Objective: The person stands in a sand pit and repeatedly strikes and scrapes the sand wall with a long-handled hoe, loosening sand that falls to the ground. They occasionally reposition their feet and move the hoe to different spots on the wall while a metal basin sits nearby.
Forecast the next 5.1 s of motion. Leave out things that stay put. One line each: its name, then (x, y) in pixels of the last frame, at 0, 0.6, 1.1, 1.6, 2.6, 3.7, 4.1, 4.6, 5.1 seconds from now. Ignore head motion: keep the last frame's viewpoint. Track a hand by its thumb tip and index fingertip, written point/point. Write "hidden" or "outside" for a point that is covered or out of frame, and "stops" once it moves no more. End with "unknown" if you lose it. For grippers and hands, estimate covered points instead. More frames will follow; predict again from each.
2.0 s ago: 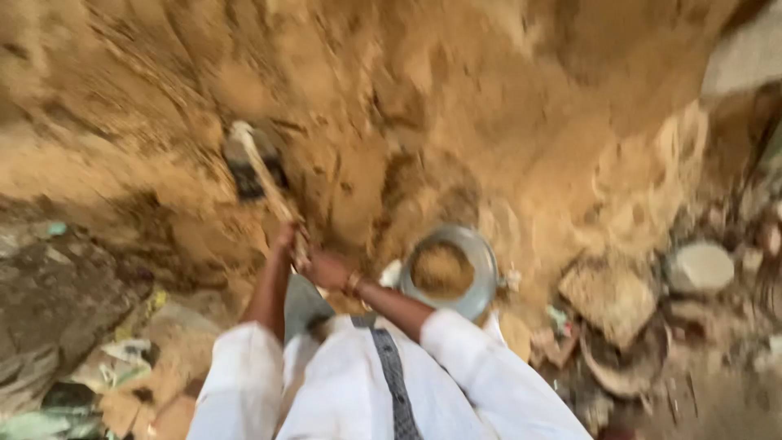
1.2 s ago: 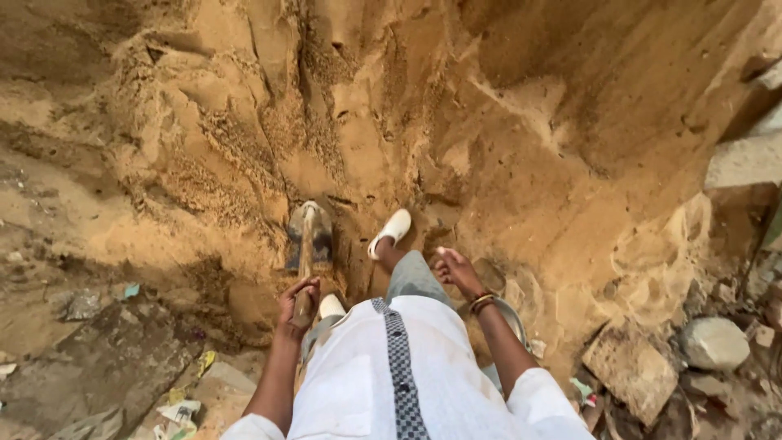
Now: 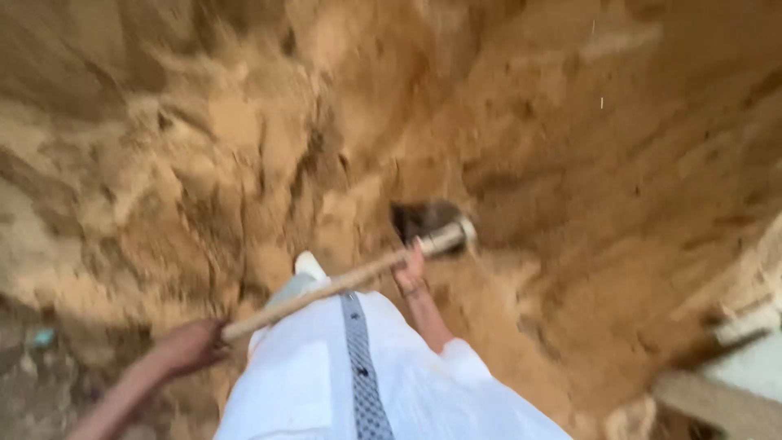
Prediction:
long-handled hoe: (373, 269) (432, 224) outside (412, 50) (337, 154) (464, 57) (409, 130) (407, 130) (393, 158)
left hand: (233, 353)/(233, 326) (280, 239)/(286, 229) (377, 137)/(370, 132) (382, 139)/(376, 149) (247, 196)/(242, 196) (417, 136)/(410, 138) (388, 204)/(375, 207) (382, 202)/(373, 205) (373, 236)/(366, 240)
right hand: (419, 240)/(410, 247) (478, 213)/(467, 222) outside (369, 125)/(371, 129) (324, 171)/(323, 172) (409, 120)/(416, 126) (374, 173)/(371, 181) (372, 174)/(369, 179) (360, 206)/(359, 214)

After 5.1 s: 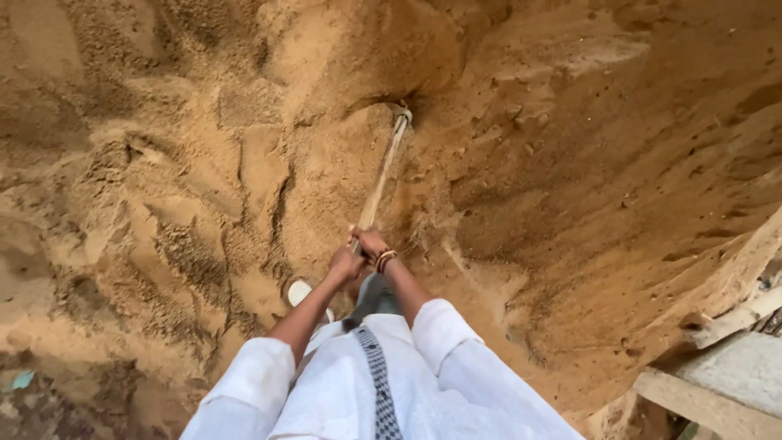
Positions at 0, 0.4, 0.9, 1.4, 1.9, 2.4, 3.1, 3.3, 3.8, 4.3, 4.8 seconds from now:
long-handled hoe: (384, 175) (365, 202) (359, 214) (386, 208) (570, 75) (535, 80) (528, 84) (531, 85) (525, 102) (510, 105) (509, 135)
left hand: (365, 257)/(359, 262) (364, 295)/(361, 300) (341, 313)/(324, 290) (344, 332)/(324, 307) (511, 165)/(496, 164) (484, 165)/(474, 162) (462, 183)/(454, 185) (469, 181)/(464, 180) (462, 223)/(456, 230) (451, 201)/(445, 208) (455, 244)/(452, 230)
right hand: (350, 227)/(350, 236) (344, 269)/(348, 266) (343, 232)/(345, 238) (359, 242)/(361, 249) (525, 107)/(549, 103) (477, 141)/(500, 138) (458, 156)/(476, 157) (464, 150)/(480, 153) (460, 186)/(493, 176) (445, 170)/(459, 164) (440, 219)/(463, 209)

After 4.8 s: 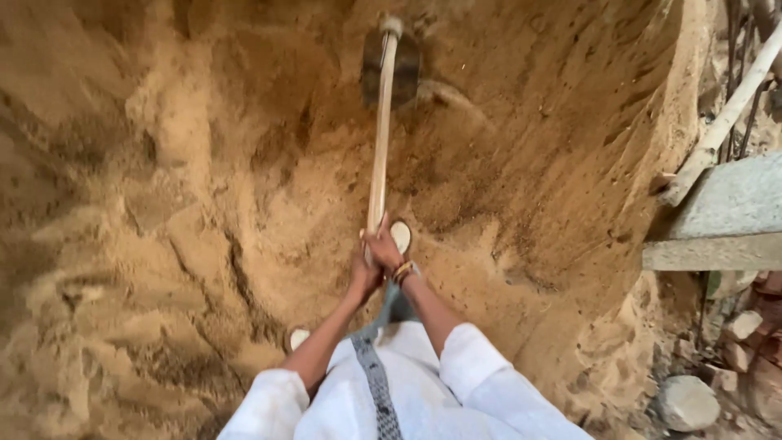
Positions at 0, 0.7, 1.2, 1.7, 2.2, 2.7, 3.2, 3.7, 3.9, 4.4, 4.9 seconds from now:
long-handled hoe: (382, 128) (349, 191) (329, 220) (334, 246) (356, 218) (390, 68) (352, 173) (326, 230) (330, 232) (339, 256) (337, 72)
left hand: (383, 249)/(377, 237) (341, 303)/(336, 302) (337, 309)/(332, 314) (323, 363)/(313, 357) (342, 354)/(325, 346) (390, 185)/(376, 180) (366, 264)/(364, 271) (307, 334)/(300, 329) (315, 334)/(303, 329) (329, 384)/(319, 378) (349, 224)/(334, 218)
right hand: (363, 232)/(381, 211) (323, 280)/(324, 281) (315, 288)/(317, 291) (317, 296)/(319, 297) (334, 284)/(339, 285) (370, 139)/(380, 131) (343, 234)/(353, 232) (301, 292)/(316, 290) (311, 270)/(316, 279) (319, 311)/(324, 311) (323, 156)/(335, 138)

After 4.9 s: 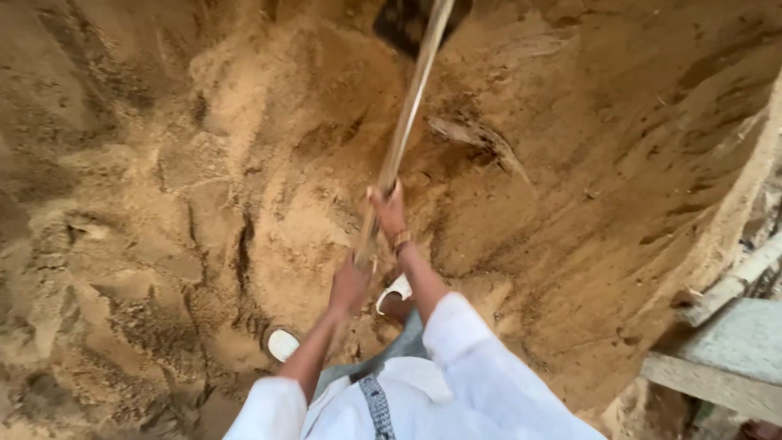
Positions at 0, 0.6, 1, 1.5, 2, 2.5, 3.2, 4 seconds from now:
long-handled hoe: (409, 112) (338, 242) (330, 248) (336, 260) (361, 290) (368, 309) (354, 297) (271, 139)
left hand: (372, 264)/(359, 251) (343, 322)/(336, 332) (339, 323)/(334, 336) (341, 338)/(334, 346) (373, 374)/(370, 381) (361, 396)/(364, 400) (364, 330)/(358, 334) (310, 200)/(295, 195)
right hand: (369, 188)/(385, 173) (321, 306)/(337, 290) (315, 311)/(337, 289) (315, 329)/(332, 320) (356, 364)/(357, 357) (365, 394)/(379, 367) (346, 431)/(357, 419) (295, 277)/(304, 269)

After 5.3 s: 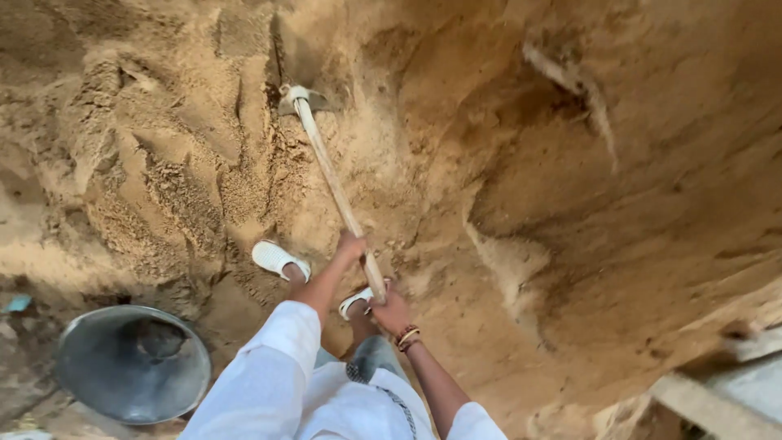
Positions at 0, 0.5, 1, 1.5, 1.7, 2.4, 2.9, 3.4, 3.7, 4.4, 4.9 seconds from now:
long-handled hoe: (335, 186) (304, 210) (178, 119) (169, 132) (164, 134) (232, 101) outside outside outside outside (414, 5)
left hand: (372, 236)/(363, 241) (331, 253)/(329, 259) (260, 188)/(264, 194) (244, 174)/(231, 175) (224, 167)/(221, 176) (273, 123)/(272, 126) outside outside outside (413, 67)/(409, 85) (434, 73)/(427, 91)
right hand: (369, 296)/(380, 282) (334, 344)/(344, 336) (292, 279)/(304, 264) (255, 255)/(268, 242) (249, 258)/(265, 242) (390, 175)/(390, 163) (447, 130)/(461, 113) outside (376, 9)/outside (380, 75)/(380, 85) (404, 120)/(402, 119)

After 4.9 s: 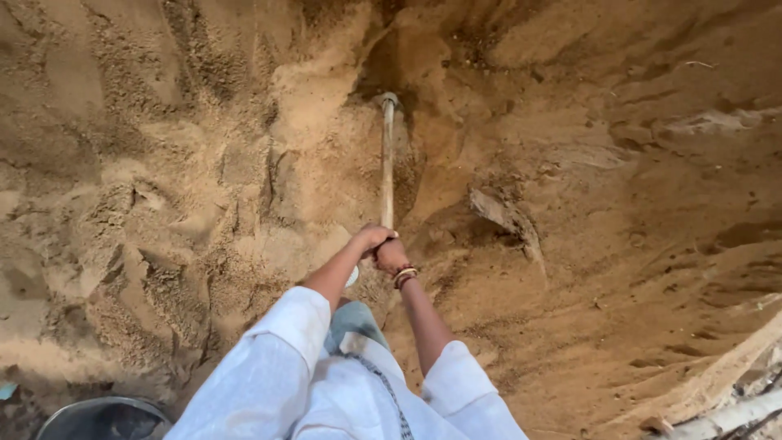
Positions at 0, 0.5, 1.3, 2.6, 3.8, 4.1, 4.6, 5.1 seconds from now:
long-handled hoe: (387, 169) (357, 208) (347, 328) (302, 391) (300, 382) (299, 418) hidden hidden
dark empty metal basin: (104, 423) (104, 423) (104, 423) outside (112, 417) (166, 374) (279, 411) outside
left hand: (398, 232)/(392, 241) (350, 290)/(344, 291) (357, 387)/(355, 386) outside outside outside outside outside
right hand: (376, 246)/(375, 244) (331, 294)/(334, 286) (340, 390)/(339, 388) outside outside outside outside outside

